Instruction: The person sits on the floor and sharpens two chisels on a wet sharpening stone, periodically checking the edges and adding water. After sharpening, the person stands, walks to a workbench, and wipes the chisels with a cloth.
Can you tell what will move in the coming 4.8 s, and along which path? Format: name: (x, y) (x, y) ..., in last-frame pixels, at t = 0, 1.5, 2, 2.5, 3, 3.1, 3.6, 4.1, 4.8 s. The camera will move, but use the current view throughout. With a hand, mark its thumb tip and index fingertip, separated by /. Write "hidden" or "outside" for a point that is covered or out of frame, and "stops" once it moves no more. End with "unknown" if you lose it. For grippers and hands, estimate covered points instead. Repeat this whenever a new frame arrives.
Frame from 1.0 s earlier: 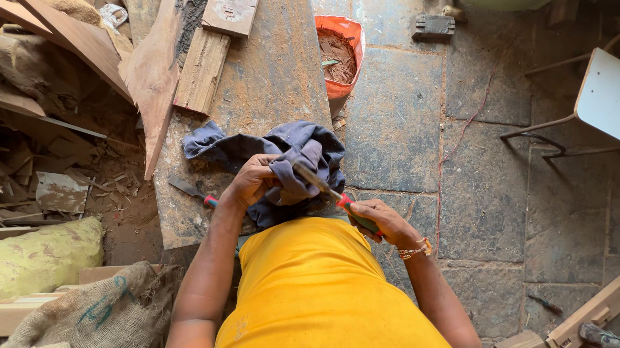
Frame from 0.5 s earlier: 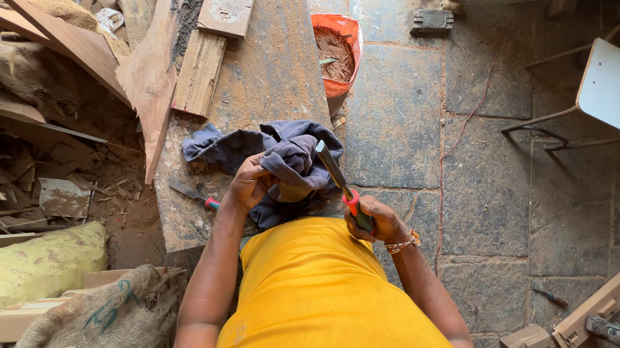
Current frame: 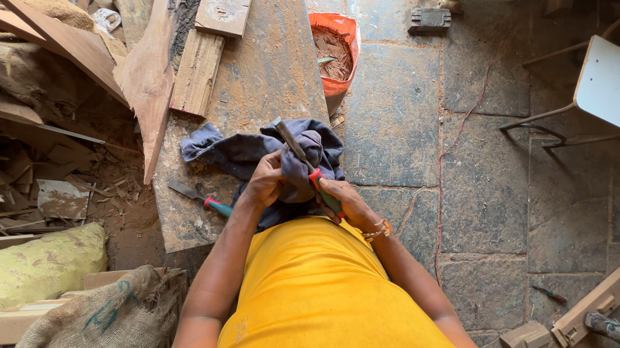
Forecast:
narrow chisel with red and teal handle: (311, 169) (321, 164) (309, 169) (296, 175) (266, 189) (261, 191) (265, 206) (336, 213) (486, 227)
wide chisel with red and teal handle: (205, 200) (205, 200) (205, 200) (205, 200) (187, 216) (184, 220) (185, 208) (246, 191) (409, 192)
left hand: (294, 168)/(298, 157) (253, 143)/(258, 139) (214, 196)/(211, 211) (226, 192)/(225, 211) (196, 215)/(209, 224) (194, 222)/(208, 226) (200, 226)/(211, 222) (255, 212)/(261, 205) (398, 209)/(398, 205)
right hand: (325, 180)/(321, 202) (336, 172)/(323, 196) (328, 181)/(310, 203) (314, 188)/(297, 207) (282, 203)/(271, 220) (277, 205)/(267, 223) (286, 222)/(269, 248) (348, 238)/(323, 248) (468, 251)/(479, 248)

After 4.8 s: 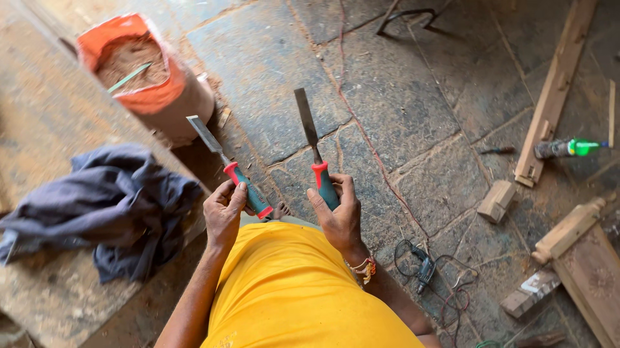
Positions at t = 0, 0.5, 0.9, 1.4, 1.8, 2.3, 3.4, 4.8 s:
narrow chisel with red and teal handle: (317, 157) (345, 101) (347, 31) outside outside outside outside outside
wide chisel with red and teal handle: (230, 166) (279, 96) (290, 32) outside outside outside outside outside
left hand: (242, 186)/(247, 180) (284, 113)/(290, 116) (295, 52)/(300, 62) outside outside outside outside outside
right hand: (310, 191)/(325, 179) (339, 128)/(353, 125) (316, 54)/(332, 50) outside outside outside outside outside

